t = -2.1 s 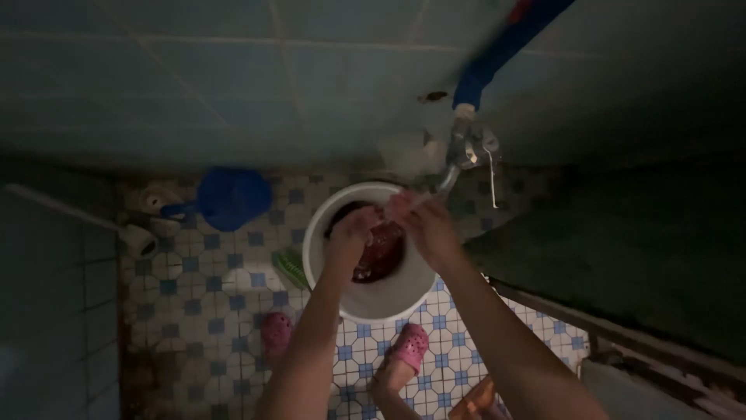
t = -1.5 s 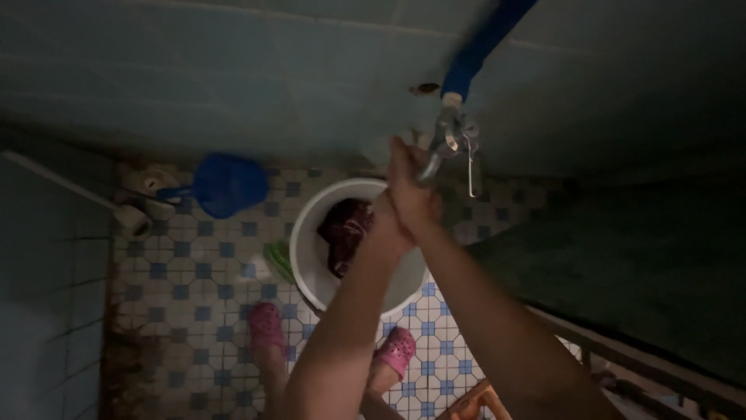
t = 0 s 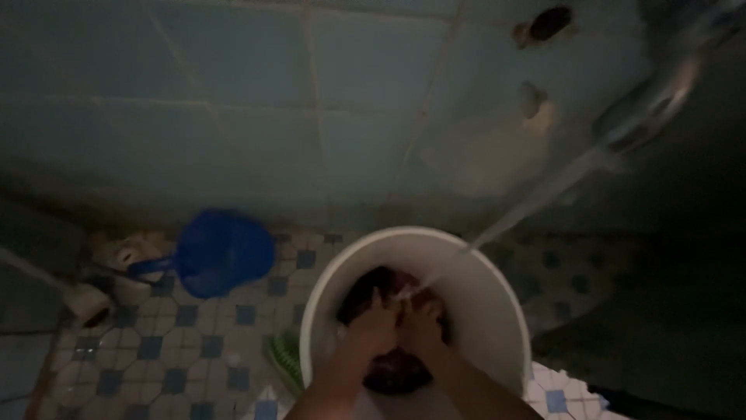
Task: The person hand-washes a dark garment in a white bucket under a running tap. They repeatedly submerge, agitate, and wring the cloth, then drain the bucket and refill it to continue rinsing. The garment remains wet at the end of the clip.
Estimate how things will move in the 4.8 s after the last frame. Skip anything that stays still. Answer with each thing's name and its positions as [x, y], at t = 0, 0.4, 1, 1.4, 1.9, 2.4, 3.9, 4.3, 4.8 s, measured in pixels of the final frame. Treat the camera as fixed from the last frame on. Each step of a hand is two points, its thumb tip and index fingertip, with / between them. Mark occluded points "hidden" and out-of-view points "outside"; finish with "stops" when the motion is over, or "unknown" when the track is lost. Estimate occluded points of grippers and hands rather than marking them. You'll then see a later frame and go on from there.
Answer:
dark maroon garment: [394, 333] [392, 330] [406, 343] [415, 363] [410, 354] [398, 348] [415, 357] [406, 349] [400, 348]
left hand: [387, 330]/[396, 298] [396, 313]/[394, 310] [395, 298]/[370, 250] [393, 292]/[394, 254] [389, 315]/[387, 279] [369, 310]/[362, 304] [379, 289]/[371, 290] [382, 306]/[377, 309] [367, 293]/[369, 297]
right hand: [391, 336]/[399, 303] [398, 319]/[411, 296] [401, 320]/[409, 298] [410, 323]/[409, 283] [400, 330]/[399, 299] [391, 296]/[398, 282] [370, 366]/[372, 302] [392, 332]/[378, 304] [380, 313]/[371, 291]

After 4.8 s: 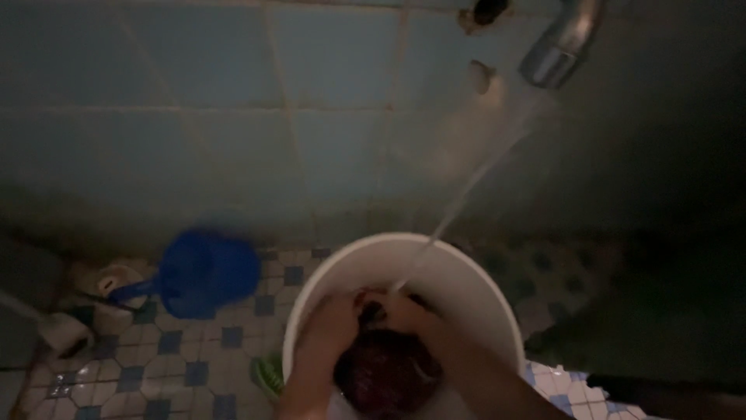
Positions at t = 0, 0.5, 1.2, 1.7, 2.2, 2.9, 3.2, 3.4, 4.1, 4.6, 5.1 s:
dark maroon garment: [387, 359] [391, 347] [415, 306] [408, 349] [393, 333] [396, 349] [395, 351] [395, 358] [426, 347] [400, 348] [404, 365]
left hand: [353, 306]/[357, 311] [359, 267]/[355, 273] [376, 235]/[387, 243] [387, 300]/[374, 288] [380, 293]/[364, 282] [373, 302]/[363, 301] [378, 307]/[366, 298] [373, 308]/[364, 289] [422, 326]/[412, 285] [361, 307]/[367, 300] [365, 322]/[377, 312]
right hand: [370, 329]/[360, 307] [395, 311]/[387, 286] [452, 317]/[458, 288] [424, 331]/[433, 304] [375, 339]/[381, 310] [362, 348]/[370, 338] [368, 318]/[377, 300] [372, 322]/[376, 298] [430, 321]/[435, 287] [382, 383]/[379, 309] [356, 320]/[363, 306]

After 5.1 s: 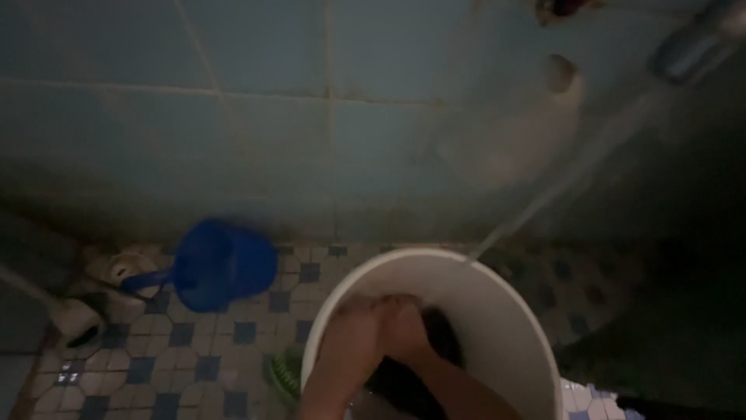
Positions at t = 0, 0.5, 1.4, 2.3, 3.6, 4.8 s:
dark maroon garment: [410, 367] [405, 364] [401, 382] [392, 370] [403, 370] [406, 368]
left hand: [375, 323]/[387, 312] [367, 310]/[371, 306] [390, 286]/[391, 281] [372, 296]/[371, 299] [391, 281]/[384, 297] [388, 276]/[383, 283]
right hand: [362, 317]/[369, 303] [371, 314]/[378, 309] [424, 361]/[417, 322] [353, 334]/[356, 312] [406, 357]/[408, 302] [404, 341]/[411, 323]

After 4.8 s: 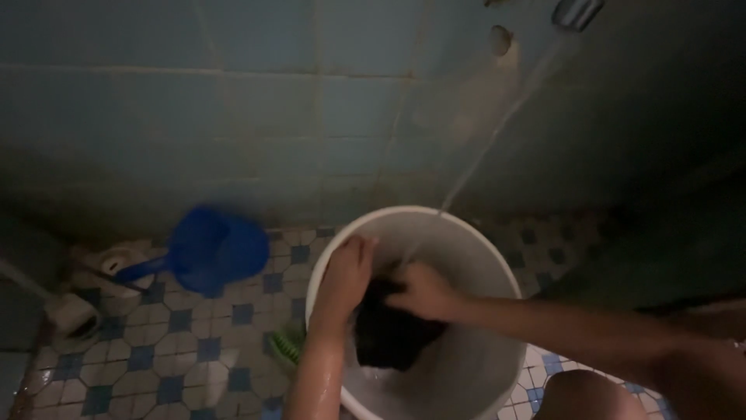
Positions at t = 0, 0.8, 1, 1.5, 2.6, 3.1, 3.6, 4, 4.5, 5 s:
dark maroon garment: [394, 327] [383, 337] [399, 331] [381, 334] [411, 326] [392, 317] [374, 317] [373, 320] [374, 334] [388, 328]
left hand: [372, 240]/[368, 250] [374, 244]/[371, 257] [375, 250]/[372, 260] [364, 251]/[359, 267] [386, 317]/[386, 255] [344, 306]/[346, 293] [350, 297]/[329, 298] [351, 302]/[332, 299] [353, 303]/[326, 298] [388, 282]/[345, 278]
right hand: [390, 302]/[396, 288] [408, 367]/[388, 292] [377, 376]/[352, 322] [349, 325]/[344, 284] [428, 292]/[427, 275] [447, 338]/[430, 340] [380, 327]/[376, 292] [370, 324]/[371, 305] [371, 303]/[372, 297] [378, 281]/[376, 281]

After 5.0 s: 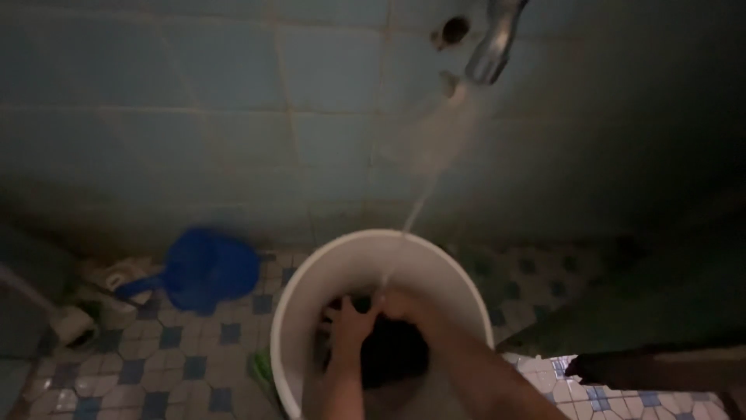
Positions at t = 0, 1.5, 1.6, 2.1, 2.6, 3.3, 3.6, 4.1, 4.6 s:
dark maroon garment: [385, 344] [410, 307] [405, 311] [372, 273] [401, 280] [384, 353] [382, 350] [388, 362] [386, 316]
left hand: [383, 298]/[344, 292] [406, 286]/[395, 250] [396, 261]/[392, 255] [330, 203]/[353, 189] [349, 245]/[346, 245] [376, 317]/[347, 326] [368, 318]/[350, 333] [363, 320]/[359, 325] [334, 282]/[333, 297]
right hand: [377, 297]/[376, 297] [406, 226]/[408, 208] [409, 227]/[422, 208] [422, 308]/[410, 278] [466, 218]/[452, 227] [377, 315]/[400, 292] [368, 315]/[390, 313] [373, 316]/[390, 306] [418, 286]/[416, 278]

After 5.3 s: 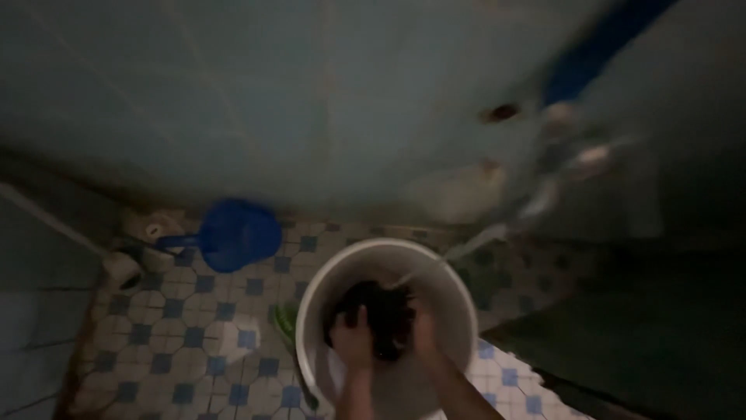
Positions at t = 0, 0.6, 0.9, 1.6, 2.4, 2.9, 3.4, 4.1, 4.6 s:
dark maroon garment: [375, 317] [388, 322] [396, 313] [400, 285] [424, 277] [440, 244] [395, 268] [410, 260] [247, 378]
metal tap lever handle: [641, 187] [641, 187] [641, 187] [641, 187] [641, 187] [641, 187] [546, 129] [541, 153] [541, 153]
left hand: [365, 304]/[355, 310] [364, 308]/[349, 310] [358, 276]/[354, 299] [369, 279]/[364, 304] [474, 341]/[402, 257] [455, 287]/[423, 241] [407, 298]/[401, 277] [424, 390]/[386, 297] unknown
right hand: [411, 298]/[406, 299] [380, 280]/[393, 274] [393, 259]/[389, 266] [425, 266]/[421, 288] [467, 272]/[450, 281] [457, 270]/[448, 263] [513, 112]/[498, 86] outside/[401, 218] [293, 419]/[311, 335]

